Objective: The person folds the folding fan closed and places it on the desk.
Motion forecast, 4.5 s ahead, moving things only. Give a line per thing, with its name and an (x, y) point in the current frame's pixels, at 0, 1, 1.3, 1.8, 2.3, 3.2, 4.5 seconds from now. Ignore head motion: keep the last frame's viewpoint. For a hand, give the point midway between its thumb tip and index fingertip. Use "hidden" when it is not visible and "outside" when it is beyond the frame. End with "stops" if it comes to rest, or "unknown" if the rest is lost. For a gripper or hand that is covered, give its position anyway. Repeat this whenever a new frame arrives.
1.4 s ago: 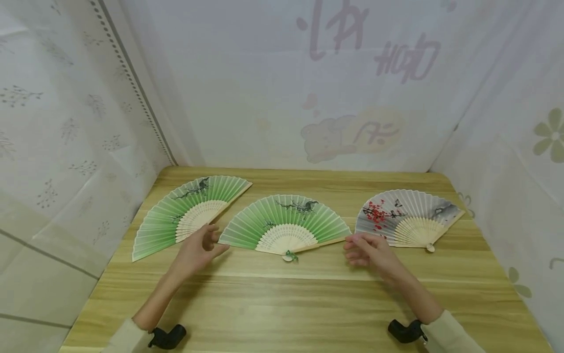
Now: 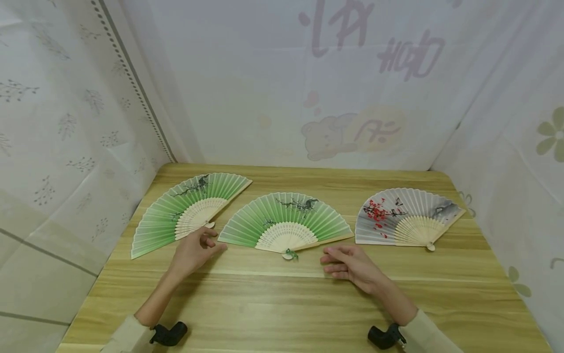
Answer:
green folding fan with tassel: (286, 221) (286, 221) (286, 221) (287, 220) (287, 221) (295, 213) (302, 195)
left hand: (213, 241) (215, 239) (216, 238) (215, 240) (214, 242) (220, 237) (226, 216)
right hand: (319, 253) (312, 250) (312, 249) (310, 247) (309, 245) (319, 243) (327, 224)

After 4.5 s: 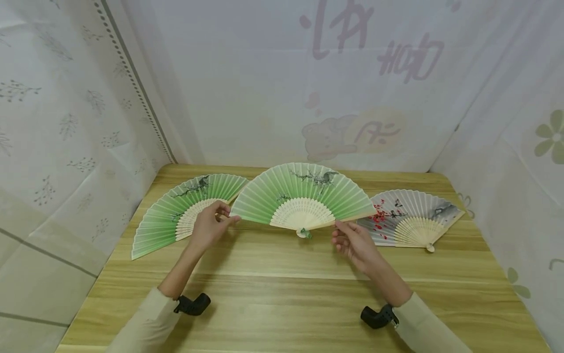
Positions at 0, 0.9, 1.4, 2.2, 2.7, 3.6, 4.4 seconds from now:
green folding fan with tassel: (302, 196) (305, 189) stops
left hand: (227, 217) (231, 208) (229, 201) (231, 198) (232, 195) (234, 193) (237, 191)
right hand: (327, 225) (331, 219) (331, 214) stops

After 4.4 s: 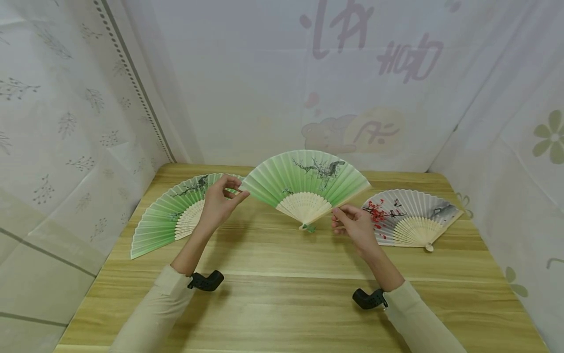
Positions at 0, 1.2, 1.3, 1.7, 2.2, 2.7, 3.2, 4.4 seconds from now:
green folding fan with tassel: (305, 187) (303, 191) (303, 192) (303, 193) (303, 195) (303, 197) stops
left hand: (236, 190) (242, 187) (243, 186) (244, 186) (247, 185) (249, 185) (251, 185) (258, 185)
right hand: (327, 212) (322, 212) (322, 212) (321, 211) (319, 213) (318, 214) stops

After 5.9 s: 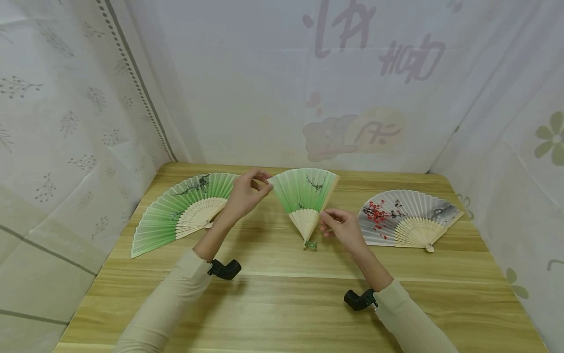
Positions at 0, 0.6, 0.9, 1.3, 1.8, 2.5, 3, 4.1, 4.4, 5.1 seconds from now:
left hand: (264, 182) (267, 182) (269, 181) (270, 181) (274, 179) (278, 177) stops
right hand: (313, 216) (311, 215) (311, 216) (310, 215) (308, 215) (305, 215) stops

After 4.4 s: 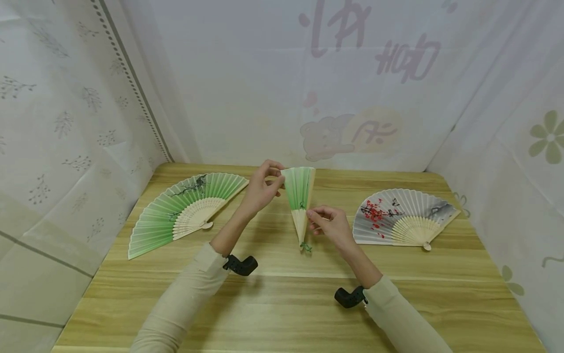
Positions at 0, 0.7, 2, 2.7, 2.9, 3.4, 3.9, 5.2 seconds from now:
left hand: (277, 174) (275, 173) (281, 180) (280, 183) (280, 184) (282, 183) (283, 184) (286, 193)

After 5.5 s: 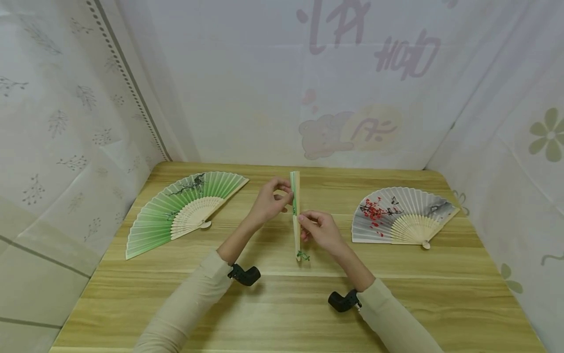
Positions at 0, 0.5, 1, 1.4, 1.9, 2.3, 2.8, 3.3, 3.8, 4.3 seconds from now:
left hand: (285, 191) (289, 200) (292, 208) (289, 207) (287, 208) (288, 209) (287, 211) (287, 216) (289, 219) (288, 221)

